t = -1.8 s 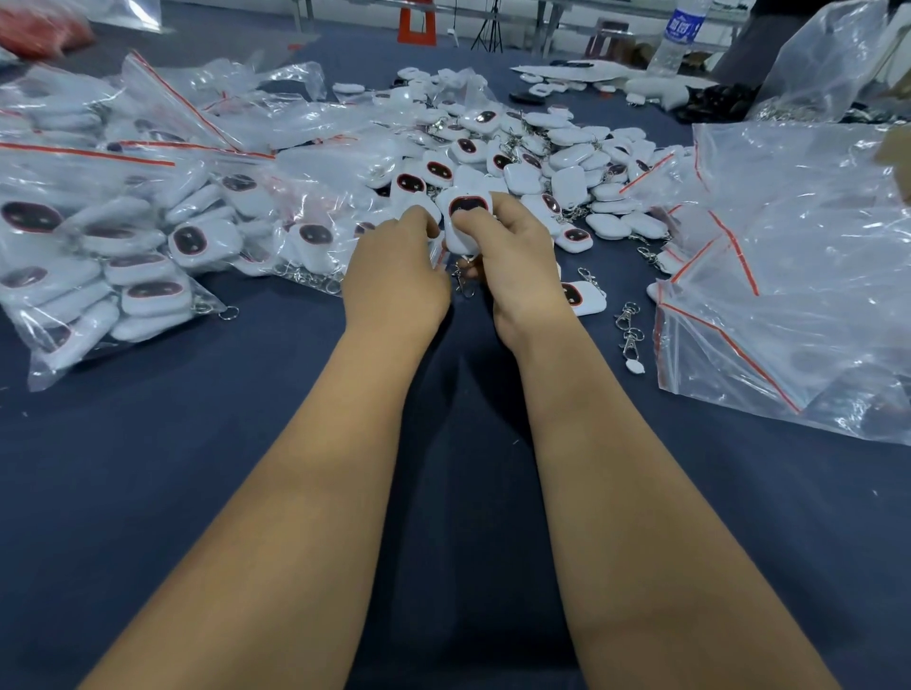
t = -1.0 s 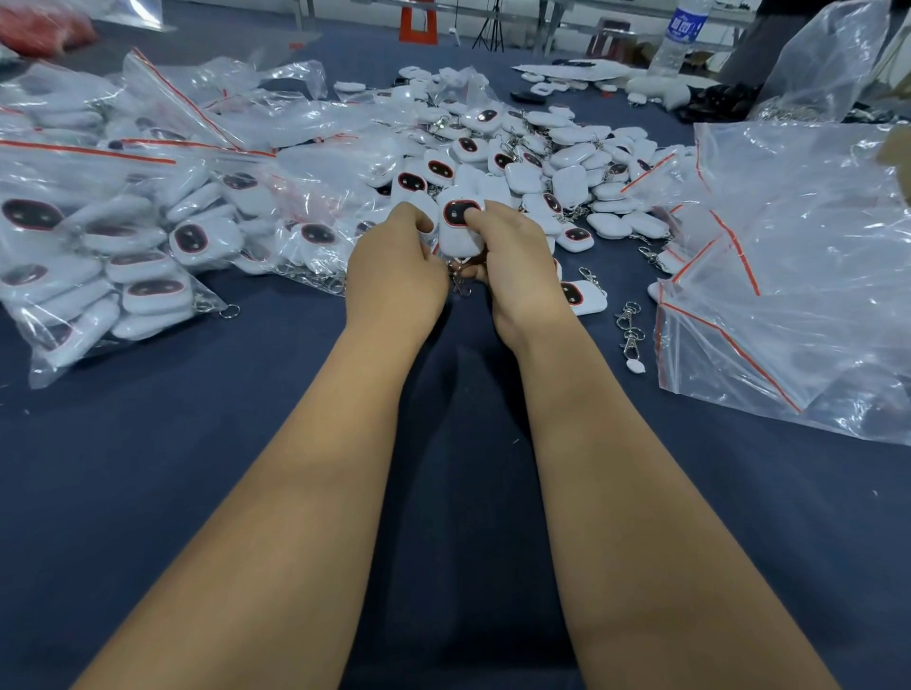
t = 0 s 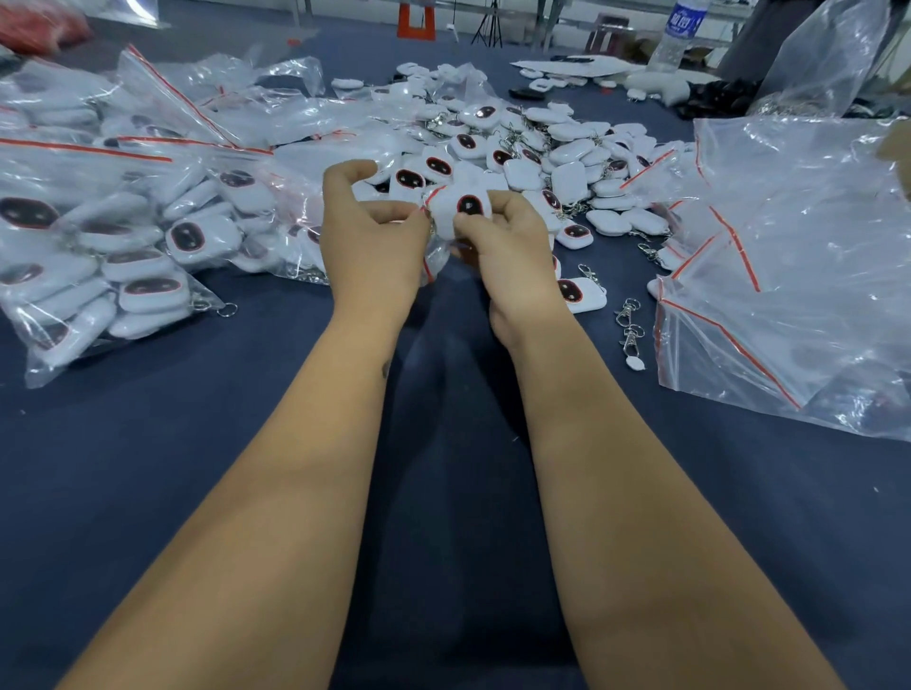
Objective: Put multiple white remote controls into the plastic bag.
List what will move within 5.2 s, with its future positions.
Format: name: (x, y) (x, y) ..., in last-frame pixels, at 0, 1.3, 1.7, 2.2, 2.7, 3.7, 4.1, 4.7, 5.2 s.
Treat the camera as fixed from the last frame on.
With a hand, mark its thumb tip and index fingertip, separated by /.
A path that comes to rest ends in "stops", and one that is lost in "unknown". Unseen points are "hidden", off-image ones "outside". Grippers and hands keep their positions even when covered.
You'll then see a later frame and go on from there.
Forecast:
clear zip bag with red seal: (335, 221) (356, 235) (337, 229) stops
white keychain remote with dark button panel: (460, 209) hidden hidden (339, 251) stops
white keychain remote with dark button panel: hidden (496, 229) (489, 243) (469, 233) (464, 230) (462, 216) (462, 222) stops
left hand: (415, 220)/(378, 169) (449, 242)/(466, 233) (419, 250)/(441, 240) (434, 235)/(451, 259) (464, 249)/(462, 219) (455, 220)/(460, 191) (447, 228)/(452, 194) (451, 216)/(452, 218) (455, 218)/(454, 221)
right hand: (458, 222)/(462, 205) (509, 249)/(496, 222) (498, 249)/(504, 225) (485, 230)/(471, 206) (465, 221)/(460, 218) (449, 231)/(455, 221) (453, 217)/(453, 210) (456, 222)/(450, 211) (457, 226)/(449, 209)

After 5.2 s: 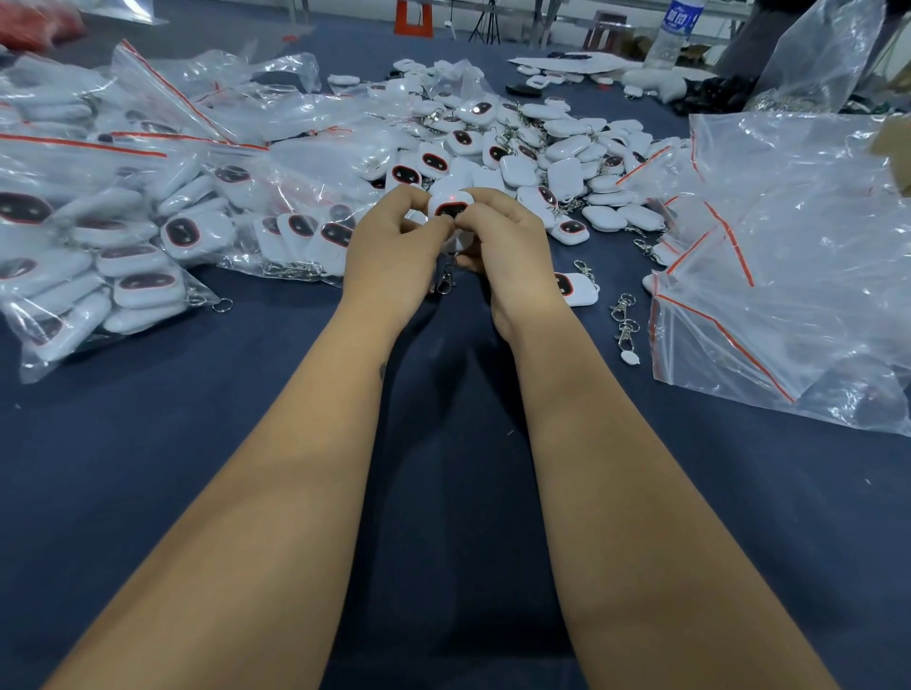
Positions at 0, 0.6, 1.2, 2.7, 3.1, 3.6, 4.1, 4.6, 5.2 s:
white keychain remote with dark button panel: (332, 245) hidden hidden (305, 239) stops
white keychain remote with dark button panel: (453, 218) (474, 214) hidden (331, 235) stops
white keychain remote with dark button panel: (575, 289) (575, 289) (575, 289) (459, 250) (459, 250) (453, 219) (450, 222) stops
left hand: (450, 214)/(450, 216) (433, 250)/(394, 237) (425, 214)/(422, 212) (404, 242)/(422, 231) (411, 240)/(436, 239) (419, 224)/(419, 263) (435, 217)/(440, 257) (436, 214)/(445, 246) (435, 218)/(435, 250)
right hand: (452, 221)/(444, 204) (473, 230)/(480, 213) (434, 231)/(423, 224) (452, 248)/(467, 257) (451, 253)/(456, 245) (444, 248)/(447, 217) (445, 254)/(437, 221) (453, 229)/(441, 213) (453, 230)/(439, 215)

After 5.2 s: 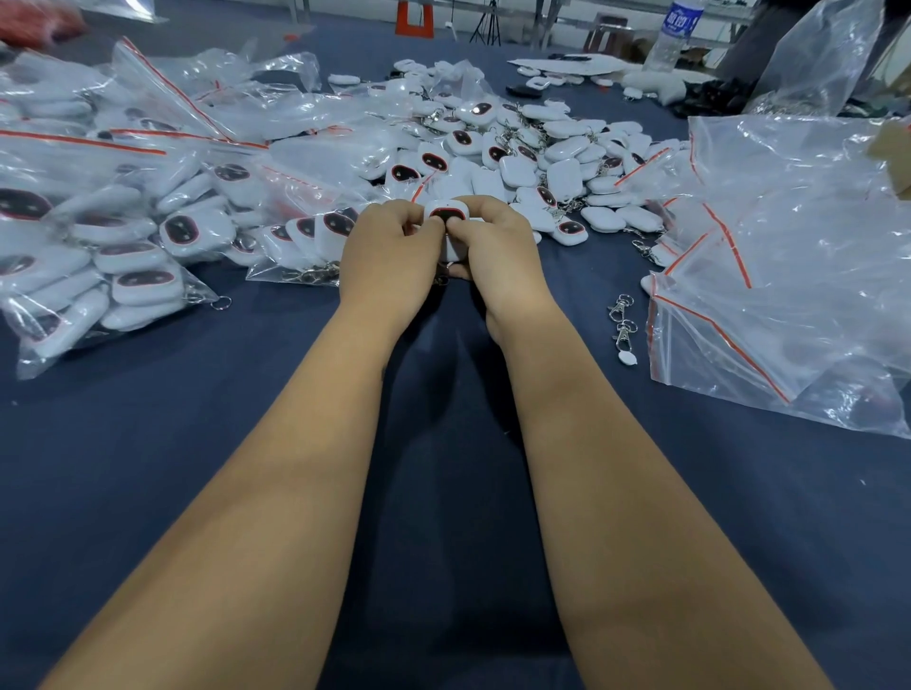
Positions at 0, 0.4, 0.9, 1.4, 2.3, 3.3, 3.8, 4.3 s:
white keychain remote with dark button panel: (333, 235) (334, 236) (329, 235) hidden hidden (315, 241) stops
white keychain remote with dark button panel: (448, 226) (444, 229) (453, 220) (451, 189) hidden (340, 246) stops
white keychain remote with dark button panel: hidden hidden hidden hidden hidden (482, 213) (449, 211) (452, 215)
left hand: (434, 218)/(434, 249) (427, 220)/(432, 242) (412, 225)/(416, 185) (405, 208)/(405, 207) (431, 220)/(432, 212) (422, 233)/(446, 226) (425, 223)/(434, 251) (431, 222)/(439, 246)
right hand: (452, 230)/(438, 214) (448, 240)/(430, 219) (451, 210)/(454, 204) (460, 200)/(477, 191) (471, 249)/(443, 215) (493, 204)/(489, 239) (449, 237)/(444, 221) (448, 239)/(447, 240)

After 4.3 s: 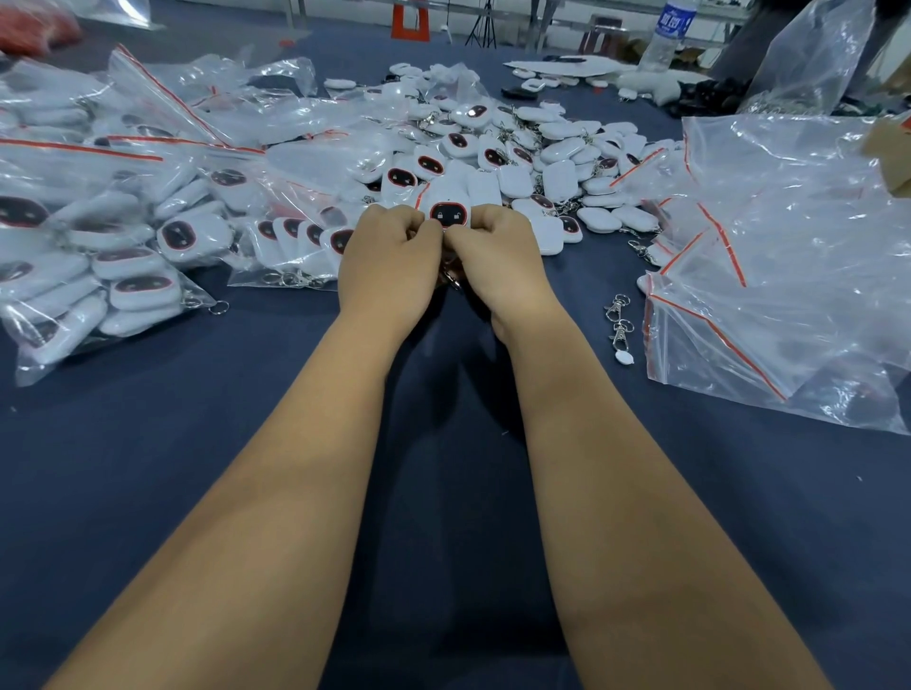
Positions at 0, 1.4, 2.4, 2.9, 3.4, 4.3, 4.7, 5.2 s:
white keychain remote with dark button panel: (448, 218) (442, 222) (441, 221) (477, 201) (449, 190) hidden hidden hidden
white keychain remote with dark button panel: (547, 235) (547, 235) (547, 235) (547, 235) (547, 235) (547, 235) (519, 233) (486, 232)
left hand: (427, 224)/(436, 249) (433, 221)/(436, 246) (428, 215)/(422, 244) (408, 223)/(422, 196) (407, 204)/(415, 180) (413, 204)/(431, 190) (431, 230)/(455, 221) (398, 227)/(416, 211)
right hand: (444, 242)/(443, 242) (451, 233)/(435, 216) (452, 230)/(433, 214) (484, 206)/(480, 195) (453, 209)/(475, 190) (434, 248)/(419, 219) (515, 253)/(510, 225) (491, 238)/(493, 199)

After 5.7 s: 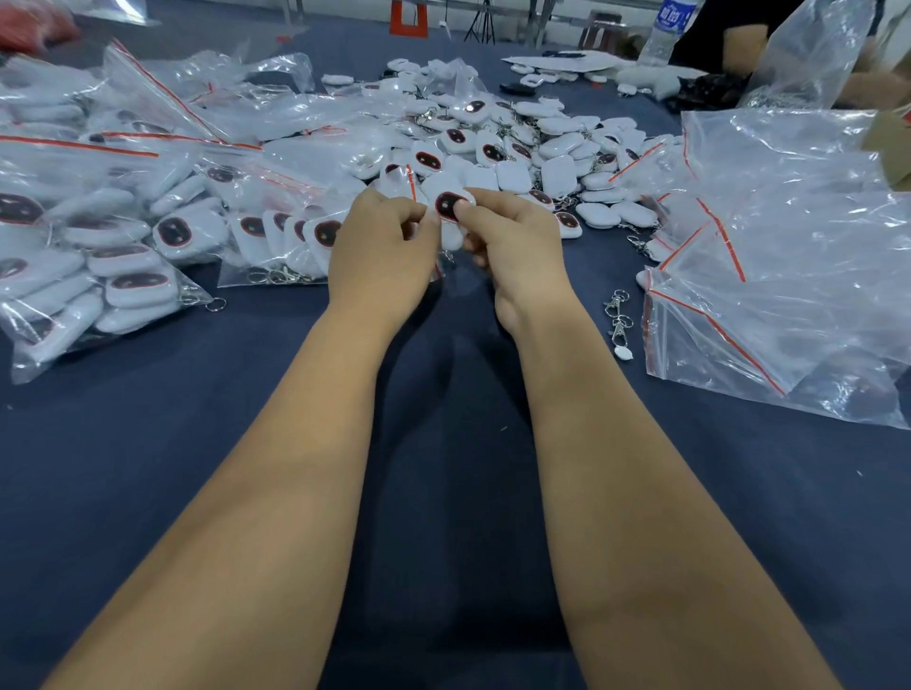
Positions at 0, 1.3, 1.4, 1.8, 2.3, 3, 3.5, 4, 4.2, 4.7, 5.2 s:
clear zip bag with red seal: (319, 225) (320, 225) (320, 224) (319, 224) (319, 224) (320, 227) (315, 224) (316, 221) (316, 219) (326, 183) (322, 221)
white keychain remote with dark button panel: (450, 216) (443, 219) (443, 218) (439, 224) (438, 222) (452, 223) (440, 197) hidden hidden hidden hidden
left hand: (430, 209)/(435, 246) (430, 212)/(434, 229) (428, 212)/(434, 222) (425, 220)/(435, 233) (422, 218)/(430, 235) (421, 208)/(436, 228) (400, 200)/(402, 197) (414, 189)/(419, 172) (410, 193)/(422, 172) (293, 150)/(311, 99) (408, 235)/(436, 216)
right hand: (453, 210)/(453, 199) (445, 244)/(435, 212) (446, 235)/(434, 211) (445, 230)/(434, 211) (443, 227)/(431, 208) (448, 214)/(446, 208) (446, 211)/(465, 185) (425, 245)/(392, 246) (419, 259)/(377, 240) (479, 234)/(478, 191) (456, 239)/(465, 205)

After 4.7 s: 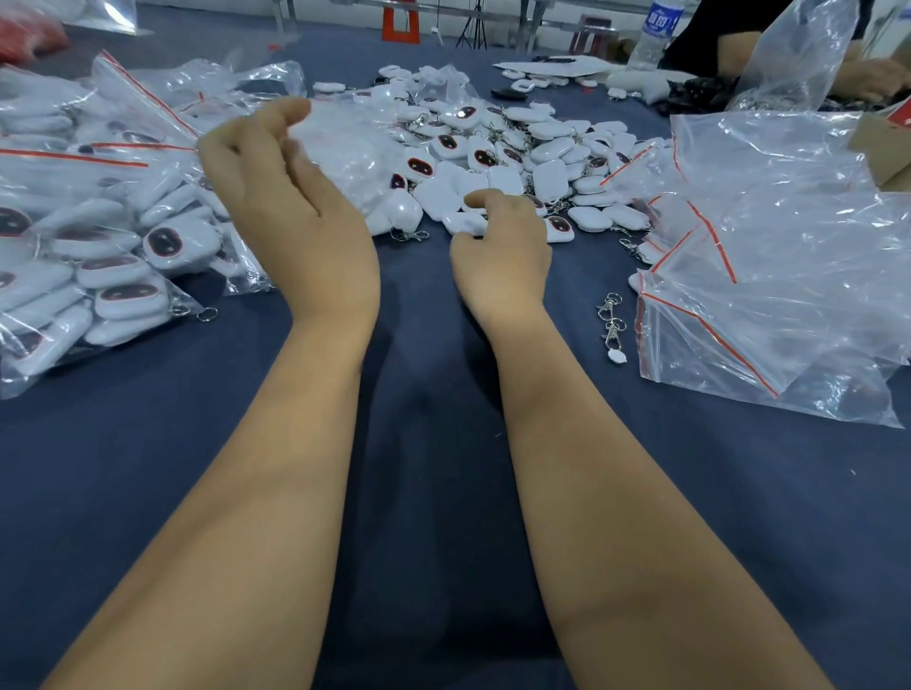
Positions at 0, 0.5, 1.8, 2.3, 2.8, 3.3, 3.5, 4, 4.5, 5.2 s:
clear zip bag with red seal: (316, 192) (314, 230) (312, 228) (310, 227) (310, 227) (311, 226) (311, 227) (307, 227) (315, 224) (321, 223)
white keychain remote with dark button panel: (465, 223) (454, 225) (433, 223) (433, 228) (432, 227) (431, 228) (430, 228) (440, 219) (435, 183) hidden
left hand: (281, 160)/(299, 109) (399, 242)/(427, 222) (419, 209)/(422, 214) (417, 207)/(417, 213) (414, 209)/(414, 215) (415, 219)/(413, 230) (413, 218)/(406, 240) (405, 208)/(422, 216) (386, 185)/(394, 165) (385, 169)/(419, 169)
right hand: (471, 239)/(469, 197) (448, 245)/(457, 211) (429, 248)/(424, 228) (440, 227)/(429, 231) (440, 227)/(428, 235) (439, 231)/(450, 239) (438, 229)/(437, 237) (446, 213)/(446, 217) (432, 206)/(454, 207) (421, 244)/(403, 247)

